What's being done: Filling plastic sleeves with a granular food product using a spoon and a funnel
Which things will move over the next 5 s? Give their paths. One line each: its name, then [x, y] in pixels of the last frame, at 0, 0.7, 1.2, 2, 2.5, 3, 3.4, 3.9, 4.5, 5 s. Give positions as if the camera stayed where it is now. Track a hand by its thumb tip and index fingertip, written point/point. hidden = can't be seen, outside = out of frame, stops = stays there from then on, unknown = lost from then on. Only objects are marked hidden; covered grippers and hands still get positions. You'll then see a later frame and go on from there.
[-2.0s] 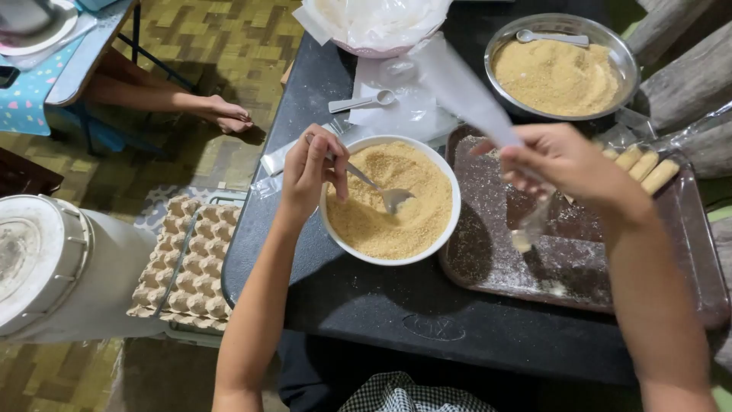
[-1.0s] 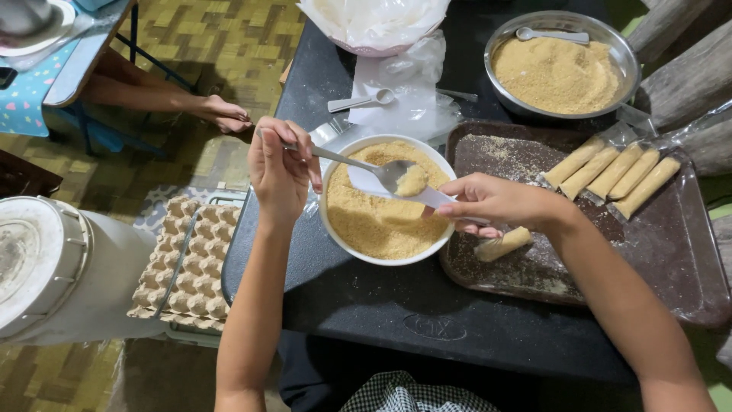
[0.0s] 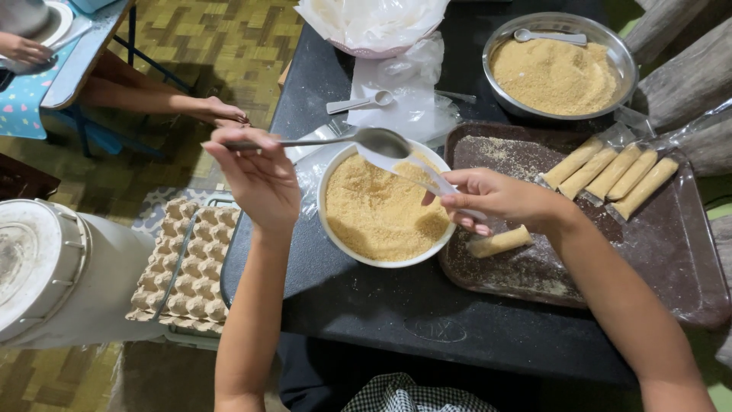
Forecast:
metal spoon: [326, 142] [292, 128] [300, 131] [321, 139] [329, 143] [333, 143] [336, 144] [341, 149] [370, 183] [363, 180]
white paper funnel: [412, 172] [438, 116] [527, 61] [683, 31] outside outside [679, 39] [643, 55] [544, 67] [491, 89]
clear plastic sleeve: [495, 243] [493, 232] [504, 214] [602, 141] [586, 168] [587, 163] [589, 164] [580, 172] stops
left hand: [210, 149]/[236, 135] [214, 134]/[233, 126] [218, 134]/[240, 126] [236, 131]/[254, 125] [243, 131]/[262, 130] [246, 131]/[267, 128] [247, 129]/[271, 129] [248, 128]/[273, 131] [325, 146]/[341, 174] [294, 127]/[312, 119]
right hand: [443, 201]/[426, 210] [457, 182]/[441, 181] [497, 160]/[484, 142] [646, 54]/[643, 42] [715, 46]/[719, 46] [720, 54]/[712, 54] [652, 69]/[642, 79] [620, 108]/[623, 105] [572, 132]/[537, 144] [532, 126]/[516, 157]

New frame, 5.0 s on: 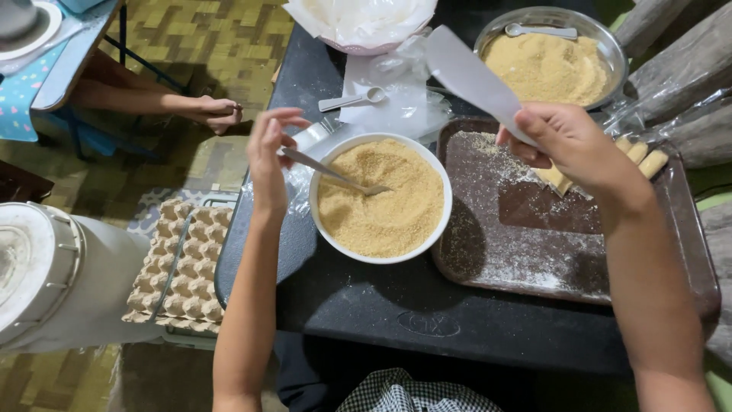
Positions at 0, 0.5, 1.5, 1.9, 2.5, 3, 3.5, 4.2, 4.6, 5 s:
white paper funnel: [478, 82] [496, 44] [551, 20] [553, 20] [661, 25] [521, 50] [437, 31] [436, 43] [448, 59] [444, 76]
clear plastic sleeve: hidden hidden hidden [427, 117] [591, 134] [524, 125] [550, 152] [563, 149] [547, 129] [543, 158]
left hand: [281, 123]/[301, 115] [423, 98]/[422, 102] [431, 136]/[441, 117] [450, 107]/[447, 101] [643, 44]/[622, 54] [540, 81]/[547, 65] [477, 60]/[477, 48] [475, 72]/[478, 63] [485, 89]/[489, 65] [493, 101]/[492, 91]
right hand: [519, 119]/[504, 151] [540, 75]/[513, 108] [588, 66]/[562, 96] [584, 62]/[560, 90] [583, 83]/[585, 88] [520, 125]/[520, 126] [530, 121]/[527, 120] [529, 115]/[527, 119] [520, 111]/[518, 111] [508, 119]/[500, 117]

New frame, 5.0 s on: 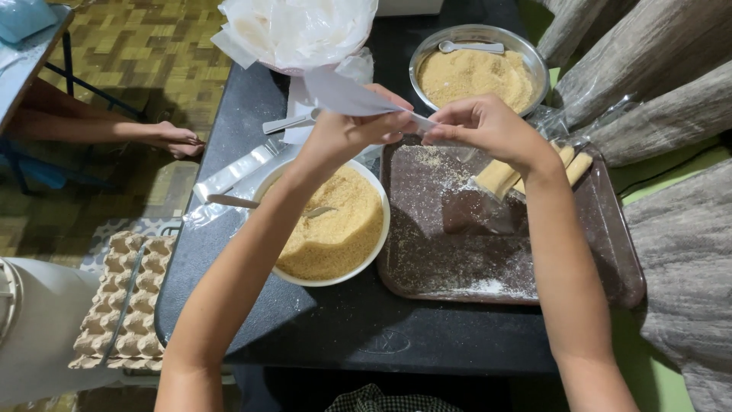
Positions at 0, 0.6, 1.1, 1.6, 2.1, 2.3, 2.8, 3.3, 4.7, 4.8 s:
metal spoon: [254, 205] [254, 205] [254, 205] [254, 205] [275, 189] [272, 196] [224, 197] [223, 197] [202, 177] [210, 174]
white paper funnel: [360, 100] [377, 116] [396, 95] [402, 78] [370, 111] [362, 122] [337, 144] [339, 169] [341, 193] [340, 189]
clear plastic sleeve: [463, 172] [469, 195] [480, 197] [472, 202] [443, 206] [439, 207] [441, 229] [456, 220] [449, 234] [451, 234]
left hand: [405, 121]/[407, 112] [416, 143]/[417, 127] [392, 134]/[391, 114] [201, 169]/[196, 158] [265, 130]/[289, 145] [277, 140]/[296, 163] [214, 137]/[244, 151] [174, 141]/[209, 150] [144, 153]/[182, 146] [149, 148]/[182, 143]
right hand: [426, 136]/[421, 135] [422, 150]/[419, 145] [428, 138]/[424, 156] [429, 123]/[413, 126] [395, 146]/[405, 165] [386, 157]/[396, 171] [371, 164]/[389, 185] [375, 187]/[380, 204] [371, 206]/[356, 208] [371, 204]/[360, 212]

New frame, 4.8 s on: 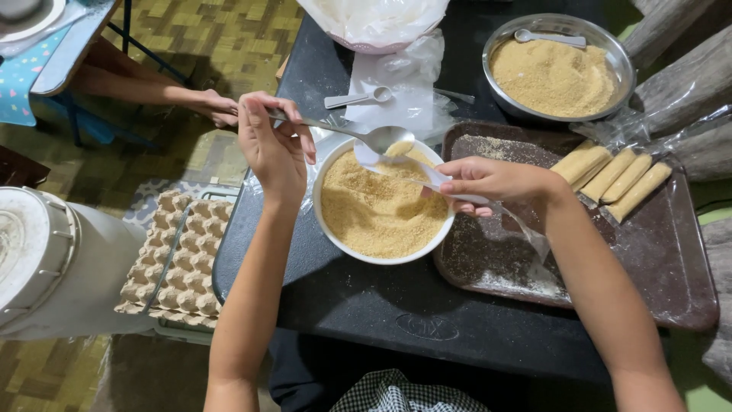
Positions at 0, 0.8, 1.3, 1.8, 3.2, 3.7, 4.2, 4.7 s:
metal spoon: [341, 130] [333, 143] [341, 144] [345, 148] [362, 139] [363, 132] [337, 135] [367, 150]
white paper funnel: [409, 169] [423, 136] [433, 121] [433, 119] [415, 166] [416, 161] [460, 108] [480, 98]
clear plastic sleeve: [523, 228] [514, 221] [504, 219] [496, 220] [488, 235] [492, 233] [486, 209] [484, 201]
left hand: [243, 105]/[271, 104] [230, 101]/[261, 104] [245, 101]/[275, 106] [251, 102]/[280, 108] [253, 130]/[287, 125] [232, 141]/[269, 130] [226, 119]/[260, 116] [300, 129]/[329, 132]
right hand: [442, 187]/[425, 195] [455, 167]/[443, 180] [465, 156]/[443, 163] [464, 158]/[443, 162] [434, 189]/[437, 206] [435, 184]/[447, 203] [471, 159]/[461, 163] [483, 159]/[462, 156]

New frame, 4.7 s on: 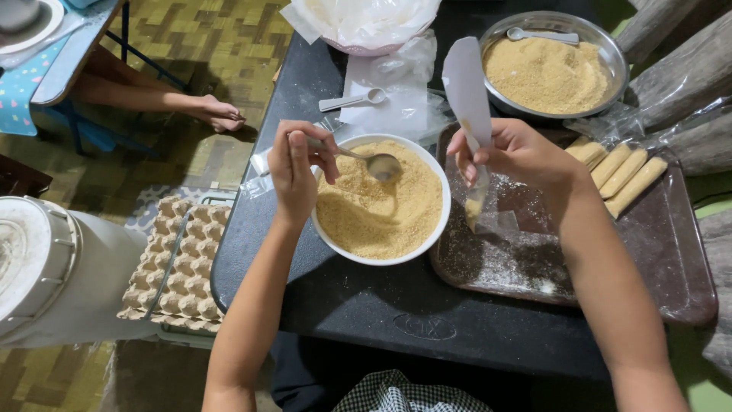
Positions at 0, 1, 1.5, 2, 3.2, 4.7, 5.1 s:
metal spoon: [349, 153] [356, 178] [348, 171] [337, 162] [345, 147] [307, 148] [320, 152]
white paper funnel: [469, 97] [691, 45] [410, 142] [410, 174] [421, 172] [428, 145] [448, 133]
clear plastic sleeve: [476, 200] [581, 193] [509, 216] [515, 222] [495, 231] stops
left hand: [290, 133]/[320, 135] [319, 128]/[332, 145] [275, 115]/[300, 127] [231, 123]/[262, 126] [248, 138]/[280, 134] [212, 117]/[241, 118] [228, 114]/[258, 117]
right hand: [474, 158]/[454, 156] [668, 74]/[623, 62] [437, 172]/[449, 190] [424, 198]/[419, 206] [419, 195]/[421, 209] [446, 188]/[432, 187] [455, 182]/[440, 171]

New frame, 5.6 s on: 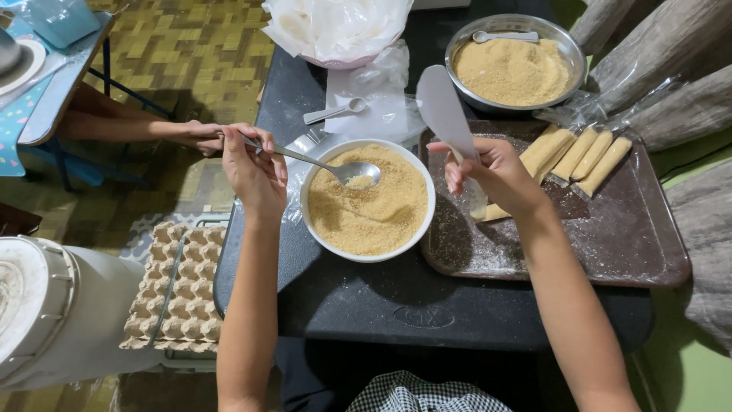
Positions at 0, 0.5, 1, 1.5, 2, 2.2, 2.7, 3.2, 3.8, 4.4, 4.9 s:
metal spoon: [310, 161] [314, 161] [320, 165] [321, 167] [328, 173] [330, 180] [342, 164] [347, 162] [287, 138] [328, 158] [337, 160]
white paper funnel: [448, 118] [391, 146] [452, 106] [429, 122] [413, 133] [395, 160] [385, 194] [396, 177] [401, 151] [437, 129] [439, 127]
clear plastic sleeve: [485, 209] [482, 211] [478, 212] [572, 217] [501, 232] [498, 233] [526, 233] [526, 232] [523, 234] [479, 223] [478, 223]
left hand: [222, 132]/[250, 134] [225, 132]/[254, 133] [233, 130]/[263, 134] [240, 132]/[269, 141] [236, 135]/[267, 141] [231, 143]/[262, 145] [242, 150]/[271, 149] [246, 164]/[279, 157] [186, 163]/[210, 149] [246, 140]/[278, 140] [260, 143]/[291, 140]
right hand: [455, 169]/[434, 153] [404, 189]/[397, 164] [478, 154]/[435, 158] [661, 144]/[631, 102] [438, 173]/[426, 180] [435, 188]/[416, 193] [426, 198]/[423, 225] [427, 183]/[428, 215] [434, 175]/[422, 198] [458, 171]/[437, 189] [460, 165]/[437, 179]

